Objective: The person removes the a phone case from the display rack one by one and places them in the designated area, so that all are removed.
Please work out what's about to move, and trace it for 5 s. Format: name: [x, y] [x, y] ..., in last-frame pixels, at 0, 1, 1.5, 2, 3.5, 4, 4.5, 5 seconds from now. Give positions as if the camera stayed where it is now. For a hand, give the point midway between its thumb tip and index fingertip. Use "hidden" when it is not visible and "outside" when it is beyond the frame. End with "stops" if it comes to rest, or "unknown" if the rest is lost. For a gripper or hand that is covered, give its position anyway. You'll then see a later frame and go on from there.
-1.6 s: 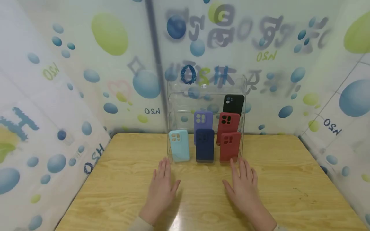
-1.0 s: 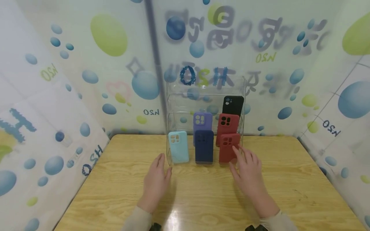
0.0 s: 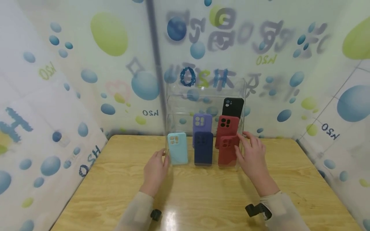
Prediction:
red phone case: [228, 150] [228, 153] [227, 153] [228, 151] [177, 193] [176, 197] stops
right hand: [234, 140] [234, 143] [234, 143] [233, 143] [181, 171] [180, 174] [180, 179] [180, 178]

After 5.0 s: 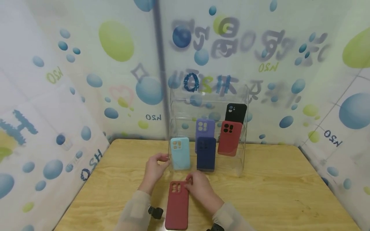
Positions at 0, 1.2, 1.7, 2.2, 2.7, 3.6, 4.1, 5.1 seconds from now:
navy blue phone case: [206, 154] [206, 154] [206, 154] [206, 153] [207, 153] [203, 153] [202, 168] [200, 194]
right hand: [182, 184] [206, 149] [210, 142] [210, 142] [211, 142] [211, 141] [209, 154] [206, 173]

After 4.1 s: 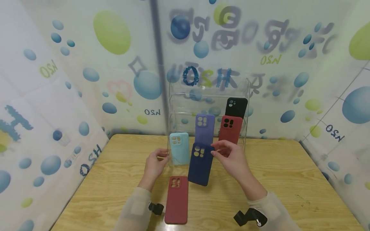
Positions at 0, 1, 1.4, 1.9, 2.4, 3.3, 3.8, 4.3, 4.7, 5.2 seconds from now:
navy blue phone case: [201, 164] [200, 190] [199, 194] [200, 198] stops
right hand: [209, 150] [205, 169] [204, 172] [204, 177] [203, 178] [195, 161] [190, 148] [184, 139] stops

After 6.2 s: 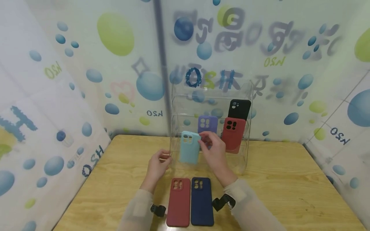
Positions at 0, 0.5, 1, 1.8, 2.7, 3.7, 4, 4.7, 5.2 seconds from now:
light blue phone case: [190, 148] [195, 151] [208, 161] [223, 171] [225, 192] [224, 200] stops
right hand: [196, 138] [202, 140] [213, 148] [231, 155] [230, 172] [225, 180] [224, 181] [225, 173] [231, 148]

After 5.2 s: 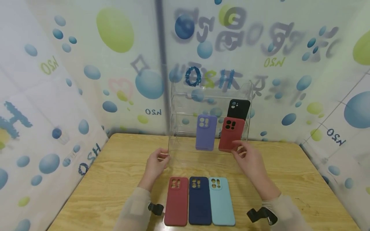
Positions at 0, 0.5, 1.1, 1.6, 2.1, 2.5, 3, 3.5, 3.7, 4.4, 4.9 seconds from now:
red phone case: [231, 135] [231, 135] [231, 135] [231, 136] [232, 134] [233, 130] [235, 146] [240, 166] [241, 173] [244, 191] [244, 198]
right hand: [230, 148] [240, 127] [239, 124] [240, 126] [242, 126] [246, 123] [248, 134] [249, 149] [248, 156] [246, 170] [244, 177]

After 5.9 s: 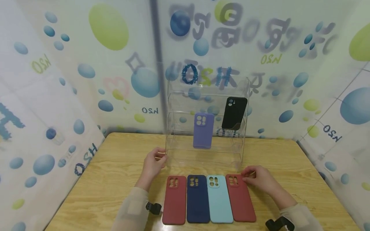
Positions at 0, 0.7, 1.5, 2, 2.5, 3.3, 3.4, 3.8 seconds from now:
right hand: [239, 177] [231, 167] [218, 130] [212, 120] [208, 119] [210, 121] [211, 121] [220, 120]

